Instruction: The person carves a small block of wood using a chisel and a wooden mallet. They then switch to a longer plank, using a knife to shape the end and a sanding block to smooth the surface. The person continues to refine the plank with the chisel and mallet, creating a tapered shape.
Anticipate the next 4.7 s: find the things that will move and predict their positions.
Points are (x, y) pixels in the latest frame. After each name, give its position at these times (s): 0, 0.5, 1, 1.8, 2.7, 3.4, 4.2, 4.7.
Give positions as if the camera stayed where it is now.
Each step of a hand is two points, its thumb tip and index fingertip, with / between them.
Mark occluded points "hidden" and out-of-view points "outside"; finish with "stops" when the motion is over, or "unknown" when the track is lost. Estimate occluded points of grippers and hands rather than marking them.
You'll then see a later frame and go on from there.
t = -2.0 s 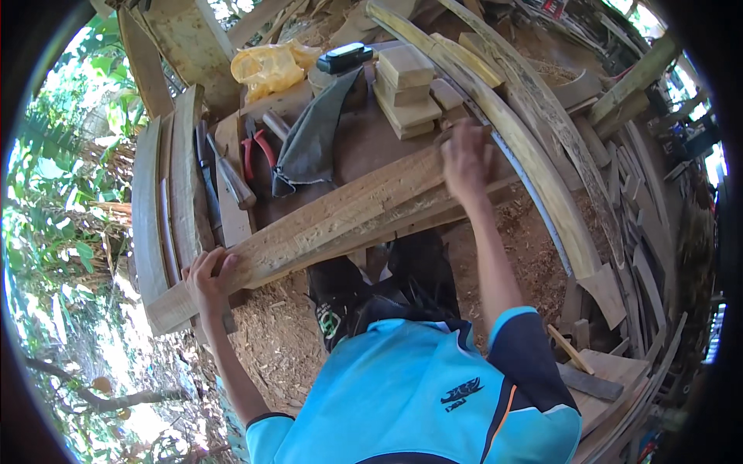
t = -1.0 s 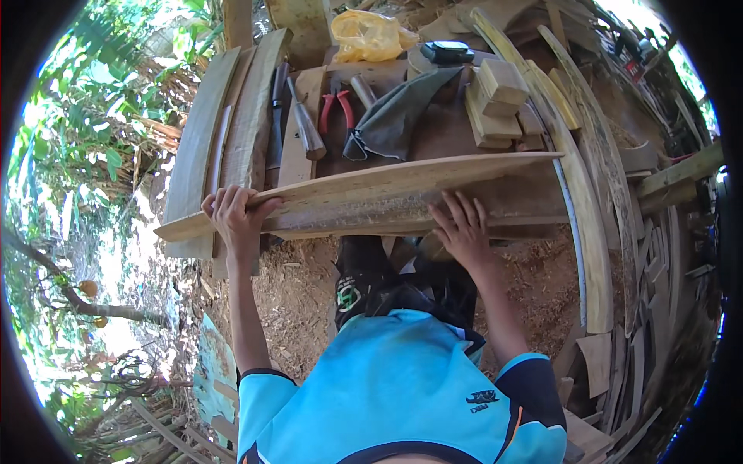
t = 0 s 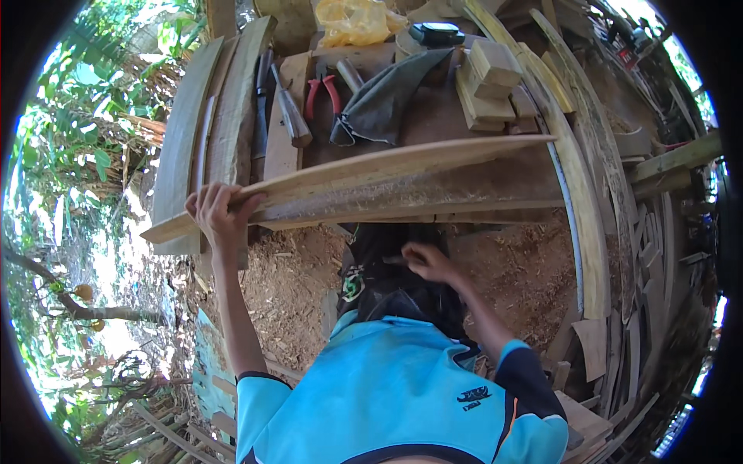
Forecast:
long wooden plank with tapered end: (348, 172) (342, 181) (332, 193) (374, 190) (342, 200) (327, 199) (308, 206) (311, 201)
round sanding disc: (402, 260) (399, 180) (515, 156) (527, 166) (519, 170) (436, 99) (427, 104) (427, 104)
wide flat chisel with dark handle: (261, 102) (261, 102) (261, 102) (261, 102) (261, 102) (261, 102) (265, 87) (265, 85)
left hand: (260, 195)/(235, 193) (268, 208)/(238, 208) (266, 215)/(238, 217) (247, 223)/(227, 229) (445, 208)/(450, 195) (449, 194)/(443, 186) (451, 187)/(450, 178) (453, 197)/(454, 178)
right hand: (413, 263)/(406, 246) (422, 174)/(422, 142) (505, 153)/(498, 151) (534, 169)/(530, 160) (525, 166)/(523, 165) (439, 93)/(444, 100) (261, 106)/(270, 85) (256, 80)/(264, 77)

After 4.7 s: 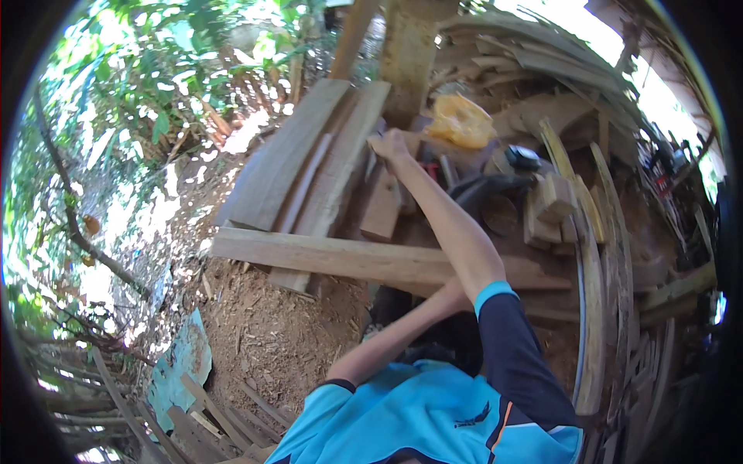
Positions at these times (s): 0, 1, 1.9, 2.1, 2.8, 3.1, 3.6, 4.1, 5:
long wooden plank with tapered end: (381, 262) (432, 275) (431, 272) (429, 267) (428, 274) (420, 265) (424, 268) (425, 271) (428, 276)
wide flat chisel with dark handle: (376, 148) (564, 301) (572, 309) (543, 296) (523, 285) (573, 307) (551, 295) (539, 294) (563, 318)
left hand: (497, 293)/(501, 278) (376, 280)/(394, 252) (376, 272)/(390, 254) (375, 270)/(390, 251) (393, 280)/(408, 262) (376, 274)/(388, 254) (370, 272)/(390, 251) (377, 273)/(400, 251) (380, 284)/(404, 251)
right hand: (371, 141)/(376, 140) (592, 287)/(584, 290) (600, 294)/(601, 296) (576, 284)/(581, 291) (557, 273)/(560, 273) (612, 303)/(611, 306) (583, 284)/(582, 292) (577, 285)/(578, 294) (605, 310)/(594, 307)

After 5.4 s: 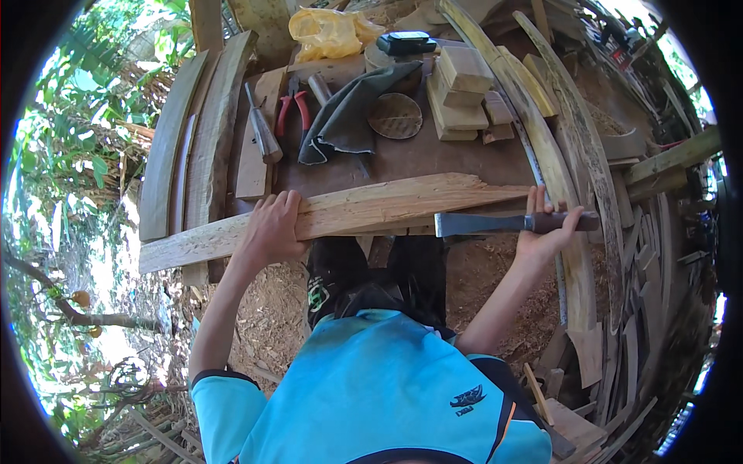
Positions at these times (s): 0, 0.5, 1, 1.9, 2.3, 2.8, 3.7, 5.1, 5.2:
long wooden plank with tapered end: (337, 213) (337, 214) (340, 214) (331, 209) (328, 213) (324, 212) (329, 210) (319, 211) (318, 210)
wide flat chisel with dark handle: (519, 223) (518, 215) (502, 217) (515, 227) (482, 218) (509, 222) (489, 214) (493, 206) (501, 213)
left hand: (299, 241)/(296, 204) (301, 248)/(295, 205) (297, 247)/(292, 209) (300, 240)/(291, 203) (298, 242)/(286, 206) stops
right hand: (584, 204)/(564, 202) (561, 192)/(559, 201) (548, 190)/(548, 207) (550, 206)/(544, 219) (537, 201)/(533, 214) (545, 203)/(541, 215) (535, 194)/(534, 204) stops

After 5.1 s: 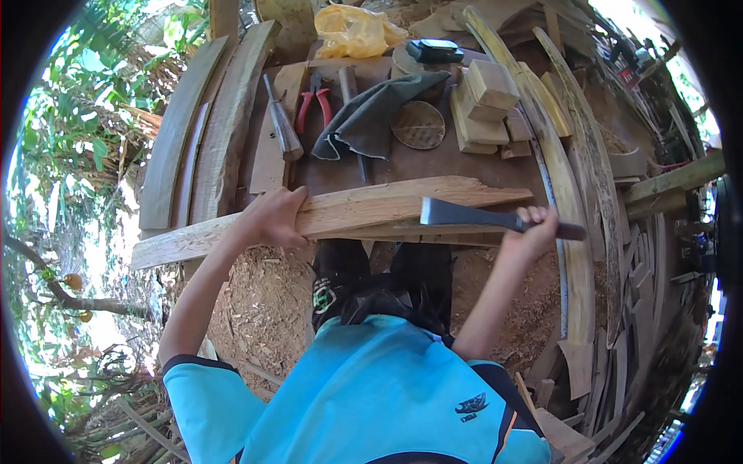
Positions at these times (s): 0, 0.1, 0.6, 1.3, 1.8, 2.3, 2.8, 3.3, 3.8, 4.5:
wide flat chisel with dark handle: (506, 220) (513, 227) (474, 217) (550, 252) (343, 264) (346, 260) (348, 257) (362, 263) (516, 120) (501, 181)
left hand: (301, 245)/(295, 205) (302, 245)/(296, 205) (299, 241)/(294, 203) (306, 242)/(305, 205) (306, 236)/(306, 201) (307, 237)/(307, 202) (313, 234)/(315, 202) (300, 241)/(307, 207) (330, 237)/(319, 188) (403, 215)/(400, 208)
right hand: (549, 203)/(547, 214) (549, 207)/(547, 217) (530, 194)/(527, 207) (595, 236)/(592, 236) (303, 303)/(288, 286) (288, 288)/(282, 285) (292, 292)/(284, 286) (308, 302)/(302, 296) (513, 104)/(547, 86) (555, 207)/(543, 201)

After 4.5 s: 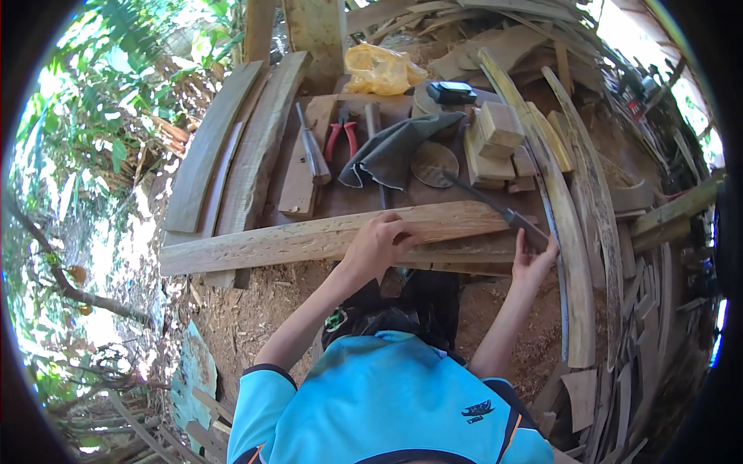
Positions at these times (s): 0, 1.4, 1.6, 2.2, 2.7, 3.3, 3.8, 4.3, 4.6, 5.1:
long wooden plank with tapered end: (346, 235) (339, 236) (340, 235) (352, 232) (354, 225) (359, 227) (361, 226) (367, 228) (367, 228) (339, 231)
round sanding disc: (434, 165) (405, 243) (454, 223) (425, 232) (482, 216) (415, 227) (498, 211) (421, 226) (408, 226) (405, 223)
wide flat chisel with dark handle: (505, 212) (546, 221) stops
left hand: (414, 241)/(411, 235) (340, 256)/(349, 208) (331, 254)/(350, 208) (327, 255)/(346, 209) (329, 250)/(346, 203) (337, 253)/(344, 208) (336, 257)/(342, 212) (335, 255)/(344, 213) (336, 257)/(346, 209) (406, 258)/(404, 198)
right hand: (555, 235)/(544, 230) (431, 249)/(426, 232) (458, 230)/(458, 217) (431, 248)/(438, 227) (460, 228)/(468, 212) (408, 245)/(413, 211) (467, 223)/(477, 198) (418, 237)/(424, 209) (405, 239)/(409, 211) (416, 222)/(411, 204)

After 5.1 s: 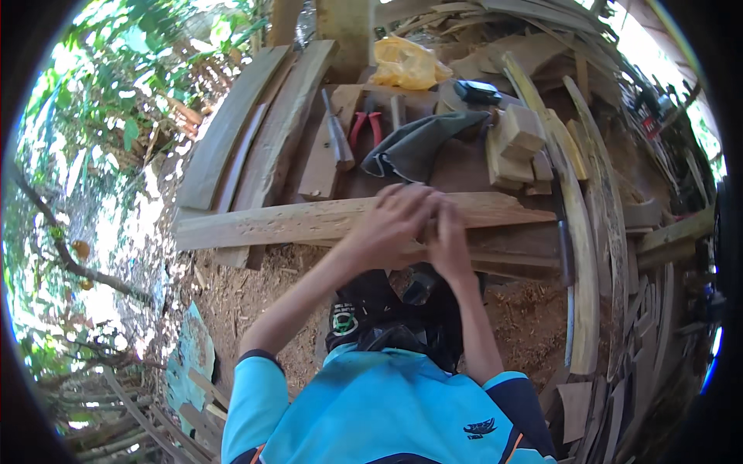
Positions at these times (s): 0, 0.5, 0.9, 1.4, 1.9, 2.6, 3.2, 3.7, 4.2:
long wooden plank with tapered end: (360, 218) (357, 221) (355, 220) (366, 220) (372, 221) (381, 220) (385, 219) (380, 214) (381, 223)
round sanding disc: (427, 216) (252, 226) (277, 218) (266, 224) (441, 220) (499, 216) (451, 228) (523, 195) (504, 211)
left hand: (425, 251)/(429, 191) (274, 230)/(265, 215) (307, 226)/(296, 200) (281, 244)/(273, 220) (457, 248)/(461, 212) (370, 240)/(384, 197) (375, 243)/(389, 198) (384, 226)/(384, 205) (385, 244)/(386, 202)
right hand: (437, 217)/(434, 198) (459, 229)/(473, 193) (461, 232)/(478, 192) (476, 227)/(478, 196) (488, 225)/(479, 195) (476, 239)/(472, 216) (469, 234)/(468, 216) (521, 206)/(521, 182) (498, 218)/(508, 196)

